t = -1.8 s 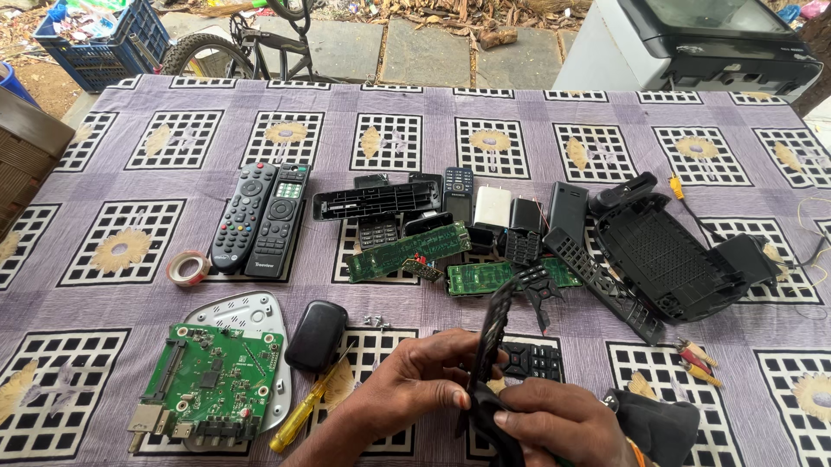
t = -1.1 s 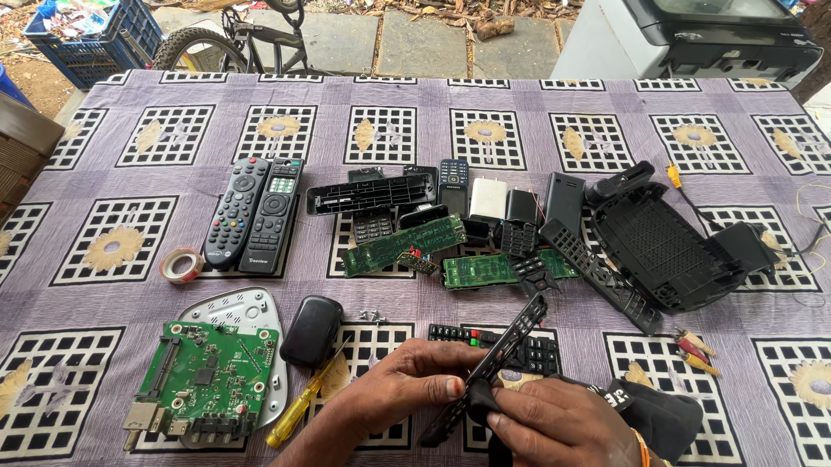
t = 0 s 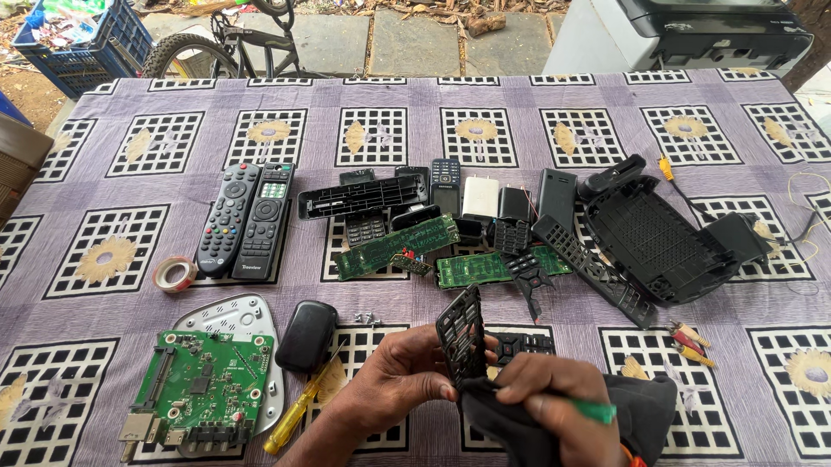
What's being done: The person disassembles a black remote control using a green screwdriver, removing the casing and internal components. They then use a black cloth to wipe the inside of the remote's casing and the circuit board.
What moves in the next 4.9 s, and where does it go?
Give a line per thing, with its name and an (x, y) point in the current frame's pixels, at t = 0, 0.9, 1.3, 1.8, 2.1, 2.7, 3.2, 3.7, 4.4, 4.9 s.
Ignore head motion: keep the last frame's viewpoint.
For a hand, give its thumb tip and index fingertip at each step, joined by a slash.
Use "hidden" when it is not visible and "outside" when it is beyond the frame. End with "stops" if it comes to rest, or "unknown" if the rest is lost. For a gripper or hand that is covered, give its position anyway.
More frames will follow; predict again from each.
black remote front casing: (462, 340) (483, 355) (481, 352) (469, 339) (477, 344) (478, 349) (478, 346) (480, 361) (479, 361) (474, 345)
black cloth: (623, 409) (633, 409) (632, 406) (625, 407) (629, 405) (626, 409) (630, 405) (631, 402) (631, 403) (548, 420)
green screwdriver: (587, 410) hidden hidden (580, 431) (571, 452) (575, 431) (584, 441) (577, 450) (566, 463) (587, 375)
right hand: (540, 413)/(516, 403) (499, 449)/(489, 423) (501, 444)/(492, 424) (530, 421)/(506, 405) (521, 432)/(498, 415) (521, 428)/(500, 415) (535, 429)/(508, 410) (503, 459)/(496, 418) (519, 443)/(495, 420) (543, 378)/(516, 382)

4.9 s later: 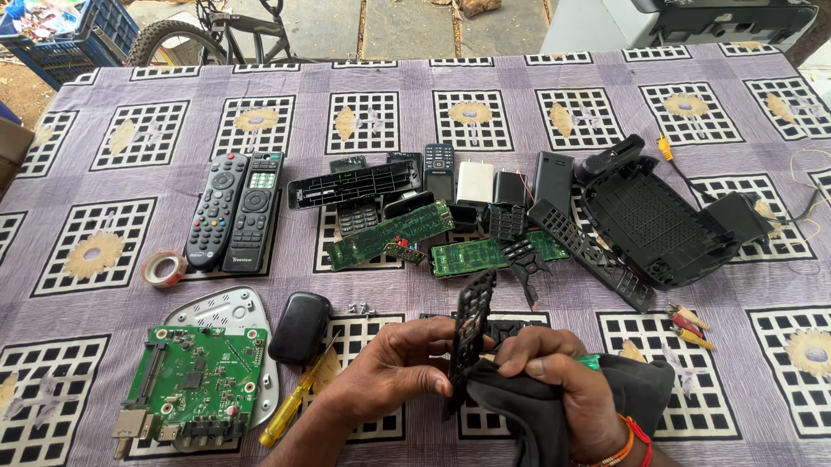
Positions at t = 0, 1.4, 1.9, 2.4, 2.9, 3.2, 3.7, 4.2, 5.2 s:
black remote front casing: (469, 335) (461, 331) (469, 355) (466, 334) (459, 330) (460, 326) (466, 328) (460, 326) (470, 356)
black cloth: (545, 409) (621, 383) (625, 385) (617, 383) (535, 403) (622, 389) (619, 383) (535, 404) (622, 380)
green screwdriver: (584, 362) hidden hidden (548, 446) (582, 365) (572, 404) (555, 442) (588, 373) hidden
left hand: (451, 383)/(476, 334) (450, 381)/(475, 337) (442, 386)/(479, 338) (447, 382)/(474, 340) (448, 377)/(472, 331) (450, 374)/(473, 330) (449, 374)/(474, 332) (448, 371)/(472, 328) (449, 371)/(476, 352)
right hand: (540, 366)/(513, 370) (487, 422)/(482, 400) (485, 426)/(482, 409) (504, 422)/(482, 398) (533, 362)/(511, 361) (529, 398)/(504, 386) (505, 414)/(484, 390) (540, 376)/(515, 371) (490, 428)/(485, 409)

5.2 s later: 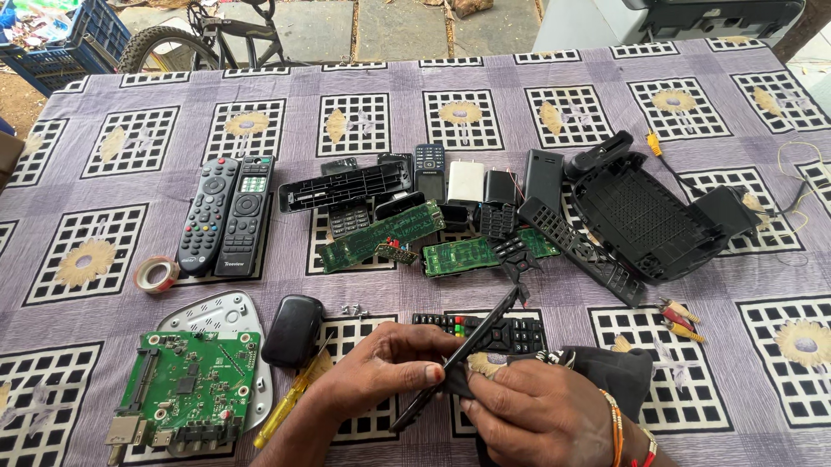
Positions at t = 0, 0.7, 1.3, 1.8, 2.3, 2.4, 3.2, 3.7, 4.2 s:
black remote front casing: (460, 355) (453, 342) (442, 320) (449, 332) (454, 340) (455, 341) (458, 344) (457, 332) (461, 310)
black cloth: (610, 376) (506, 414) (523, 396) (598, 379) (599, 373) (599, 374) (599, 376) (518, 409) (507, 413)
green screwdriver: hidden (555, 376) (573, 349) (554, 402) (538, 443) (539, 438) (544, 396) (569, 367) (568, 393)
left hand: (438, 371)/(466, 351) (442, 373)/(460, 320) (432, 364)/(452, 309) (432, 369)/(455, 313) (429, 366)/(459, 326) (433, 366)/(462, 328) (438, 379)/(463, 328) (434, 370)/(462, 330) (446, 362)/(442, 296)
right hand: (480, 428)/(475, 409) (504, 378)/(479, 374) (525, 347)/(505, 352) (513, 404)/(488, 389) (484, 434)/(472, 399) (479, 435)/(471, 402) (506, 404)/(479, 393) (524, 376)/(500, 374) (530, 397)/(500, 384)

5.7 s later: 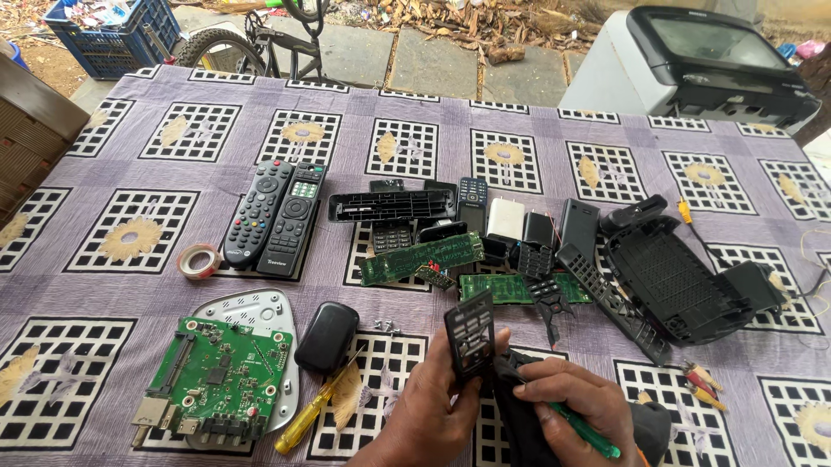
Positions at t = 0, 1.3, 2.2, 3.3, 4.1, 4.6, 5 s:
black remote front casing: (470, 337) (490, 356) (483, 353) (509, 349) (501, 343) (509, 344) (515, 344)
black cloth: (522, 418) (509, 418) (530, 427) (511, 430) (526, 429) (512, 433) (632, 426)
green screwdriver: (582, 428) (567, 448) (609, 423) (562, 457) (595, 431) (568, 455) (561, 452)
left hand: (477, 384)/(481, 326) (479, 395)/(487, 371) (479, 388)/(491, 372) (472, 383)/(490, 352) (470, 374)/(485, 362) (471, 376)/(491, 348) (467, 375)/(489, 347)
right hand: (548, 409)/(528, 395) (536, 421)/(519, 405) (560, 414)/(538, 398) (523, 416)/(509, 398) (552, 418)/(531, 400) (524, 420)/(509, 402) (519, 426)/(506, 399)

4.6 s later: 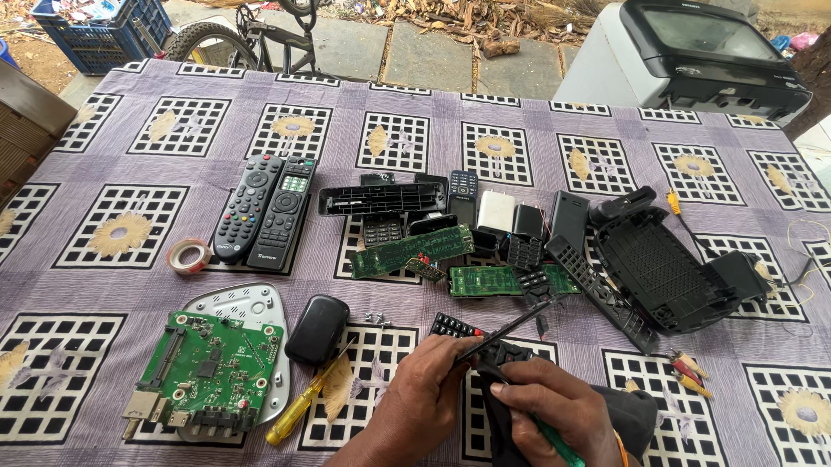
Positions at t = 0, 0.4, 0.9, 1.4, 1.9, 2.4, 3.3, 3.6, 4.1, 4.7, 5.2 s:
black cloth: (501, 420) (618, 412) (616, 412) (619, 410) (624, 409) (614, 413) (620, 410) (622, 411) (622, 409) (619, 409) (613, 414)
green screwdriver: (556, 441) (549, 438) (526, 459) (540, 450) (540, 446) (557, 410) (552, 441) (552, 441) (557, 441) (539, 451) (568, 415)
left hand: (461, 366)/(481, 338) (457, 365)/(479, 337) (457, 362)/(467, 353) (462, 363)/(475, 352) (471, 367)/(484, 354) (465, 357)/(488, 332) (469, 361)/(481, 349) (467, 361)/(481, 351) (469, 361)/(484, 336) (465, 359)/(483, 335) (453, 361)/(481, 327)
right hand: (513, 408)/(498, 391) (508, 413)/(495, 387) (493, 422)/(488, 390) (502, 419)/(495, 384) (500, 424)/(495, 391) (522, 409)/(497, 396) (514, 405)/(491, 389) (515, 406)/(492, 389) (517, 407)/(497, 393) (498, 414)/(490, 384) (522, 399)/(498, 392)

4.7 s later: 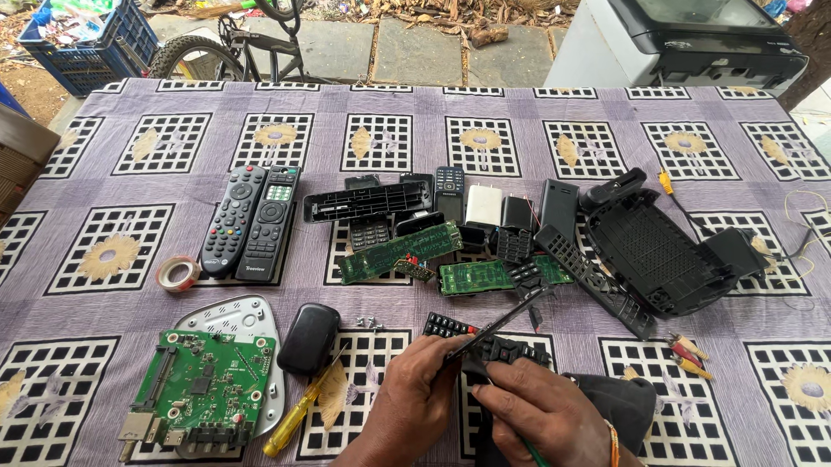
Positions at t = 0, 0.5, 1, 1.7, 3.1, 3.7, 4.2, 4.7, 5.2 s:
black cloth: (613, 405) (609, 410) (520, 413) (604, 403) (603, 405) (602, 405) (502, 417) (523, 409) (593, 404)
green screwdriver: (534, 453) (564, 413) (589, 394) hidden (537, 460) (545, 464) (608, 385) (604, 384) (543, 447)
right hand: (492, 417)/(480, 387) (516, 399)/(492, 394) (545, 388)/(525, 387) (490, 427)/(483, 395) (492, 423)/(479, 399) (499, 416)/(486, 403) (527, 384)/(522, 396) (558, 376)/(544, 381) (504, 421)/(492, 419)

